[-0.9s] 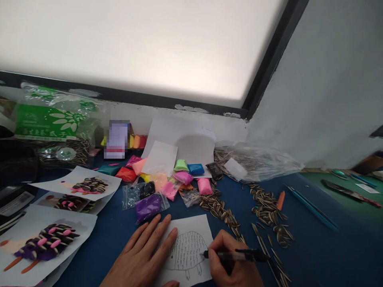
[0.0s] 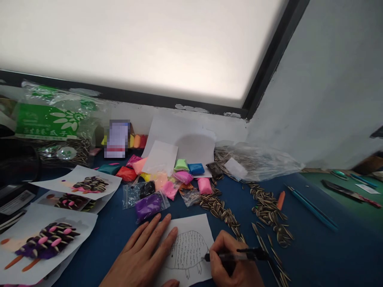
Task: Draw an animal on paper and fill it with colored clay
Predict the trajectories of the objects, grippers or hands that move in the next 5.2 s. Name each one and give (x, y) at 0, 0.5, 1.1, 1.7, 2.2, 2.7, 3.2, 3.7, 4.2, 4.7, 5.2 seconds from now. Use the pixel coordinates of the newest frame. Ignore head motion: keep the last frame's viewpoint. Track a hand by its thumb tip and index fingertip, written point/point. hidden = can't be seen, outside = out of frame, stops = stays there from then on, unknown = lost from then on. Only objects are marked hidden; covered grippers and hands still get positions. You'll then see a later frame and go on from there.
black pen: (235, 257) (234, 257) (235, 250) (235, 251) (235, 251) (236, 252) (235, 253) (242, 244) (238, 248) (237, 248) (234, 238)
right hand: (211, 250)/(214, 261) (210, 253)/(213, 263) (214, 242)/(214, 255) (213, 243)/(214, 255) (214, 244)/(215, 256) (213, 245)/(215, 258) (211, 248)/(216, 259) (218, 239)/(221, 252) (215, 240)/(218, 253) (215, 242)/(219, 254) (219, 227)/(228, 254)

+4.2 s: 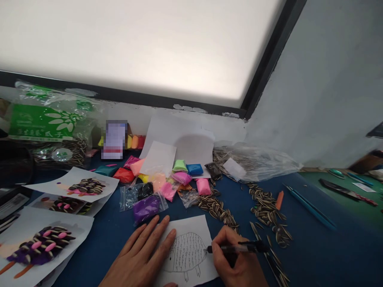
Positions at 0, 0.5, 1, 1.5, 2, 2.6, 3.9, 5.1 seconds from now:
black pen: (236, 249) (236, 249) (233, 239) (233, 238) (232, 238) (233, 236) (222, 222) hidden
paper with hedgehog drawing: (184, 252) (184, 252) (184, 252) (184, 252) (184, 252) (184, 255) (181, 255) (185, 262)
left hand: (171, 283)/(179, 231) (171, 281)/(180, 230) (172, 275)/(179, 228) (171, 284)/(174, 226) (165, 286)/(175, 231) (166, 286)/(180, 238) (146, 225)/(161, 211) (165, 229)/(164, 221)
right hand: (214, 241)/(216, 255) (213, 244)/(218, 256) (217, 229)/(227, 256) (216, 228)/(222, 252) (215, 228)/(224, 253) (218, 229)/(226, 255) (228, 234)/(226, 230) (210, 232)/(205, 226)

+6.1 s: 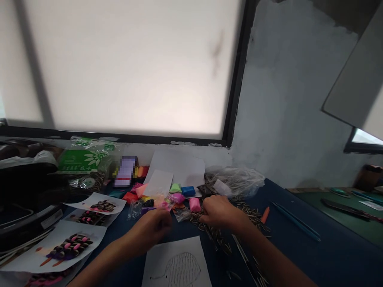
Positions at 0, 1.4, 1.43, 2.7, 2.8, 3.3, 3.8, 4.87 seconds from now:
small bag of brown clay: (181, 213) (176, 208) (175, 208) (169, 222) stops
left hand: (168, 230)/(171, 230) (168, 215)/(171, 192) (170, 214)/(172, 194) (168, 213)/(169, 214) (169, 213)/(169, 213) (171, 216)/(169, 219) (171, 223)/(168, 221) (169, 215)/(170, 217)

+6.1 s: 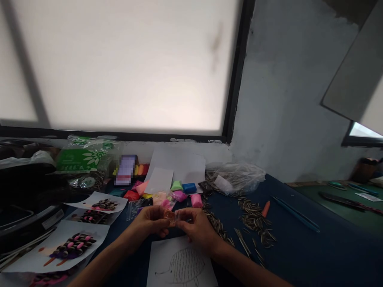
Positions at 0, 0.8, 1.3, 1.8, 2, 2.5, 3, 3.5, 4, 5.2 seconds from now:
small bag of brown clay: (172, 217) (172, 218) (178, 213) (181, 210) (180, 211) (180, 215) hidden hidden hidden hidden
small bag of peach clay: (160, 199) (160, 199) (160, 199) (160, 199) (160, 199) (160, 201) (158, 191) (174, 214) (171, 224) (162, 226)
left hand: (173, 221)/(171, 219) (173, 217)/(169, 216) (167, 207)/(166, 206) (151, 210)/(162, 196) (158, 209)/(160, 206) (159, 204)/(158, 196) (157, 190)/(160, 186) (176, 210)/(176, 194) (178, 214)/(174, 219) (175, 217)/(172, 216)
right hand: (173, 222)/(171, 222) (175, 219)/(169, 222) (187, 212)/(178, 214) (187, 213)/(185, 215) (183, 212)/(185, 218) (184, 214)/(180, 212) (170, 240)/(159, 225) (178, 202)/(181, 213) (173, 214)/(179, 219) (175, 226)/(174, 231)

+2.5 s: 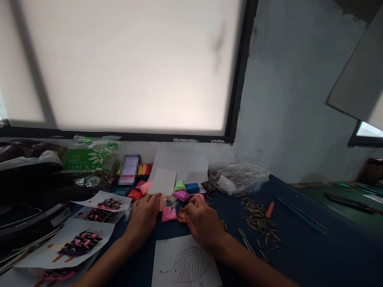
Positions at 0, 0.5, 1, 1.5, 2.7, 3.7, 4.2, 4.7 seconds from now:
small bag of peach clay: (163, 201) (163, 191) (179, 214) (176, 224) (168, 225) (174, 217) (174, 220) (175, 224)
left hand: (162, 204)/(161, 195) (161, 190)/(163, 186) (179, 210)/(179, 194) (182, 214)/(178, 219) (179, 217)/(176, 215) (177, 217)/(181, 206) (182, 215)/(181, 215) (184, 214)/(179, 220)
right hand: (187, 214)/(183, 212) (174, 239)/(163, 224) (182, 202)/(185, 213) (177, 214)/(183, 219) (179, 226)/(178, 230) (186, 226)/(182, 226) (179, 223)/(183, 229) (181, 224)/(180, 230)

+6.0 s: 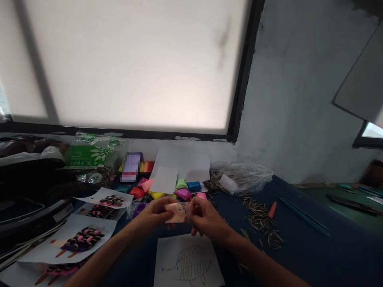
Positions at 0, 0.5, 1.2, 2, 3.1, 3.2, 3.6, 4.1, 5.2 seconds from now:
small bag of peach clay: (177, 213) (177, 210) (175, 213) (174, 217) (171, 218) (169, 224) (170, 213) (166, 211) hidden
small piece of peach clay: hidden hidden hidden hidden hidden (184, 217) (184, 208) (185, 217) (181, 224)
left hand: (181, 213)/(180, 208) (180, 210)/(179, 211) (183, 218)/(181, 211) (180, 210)/(181, 213) (179, 209)/(177, 213) (181, 213)/(173, 217) (177, 209)/(177, 207) (178, 212)/(176, 205) (184, 216)/(182, 225)
right hand: (184, 217)/(190, 214) (184, 210)/(185, 215) (179, 222)/(173, 224) (177, 222)/(175, 226) (179, 212)/(182, 219) (177, 219)/(182, 224) (185, 204)/(180, 208) (184, 222)/(179, 220) (182, 222)/(184, 229)

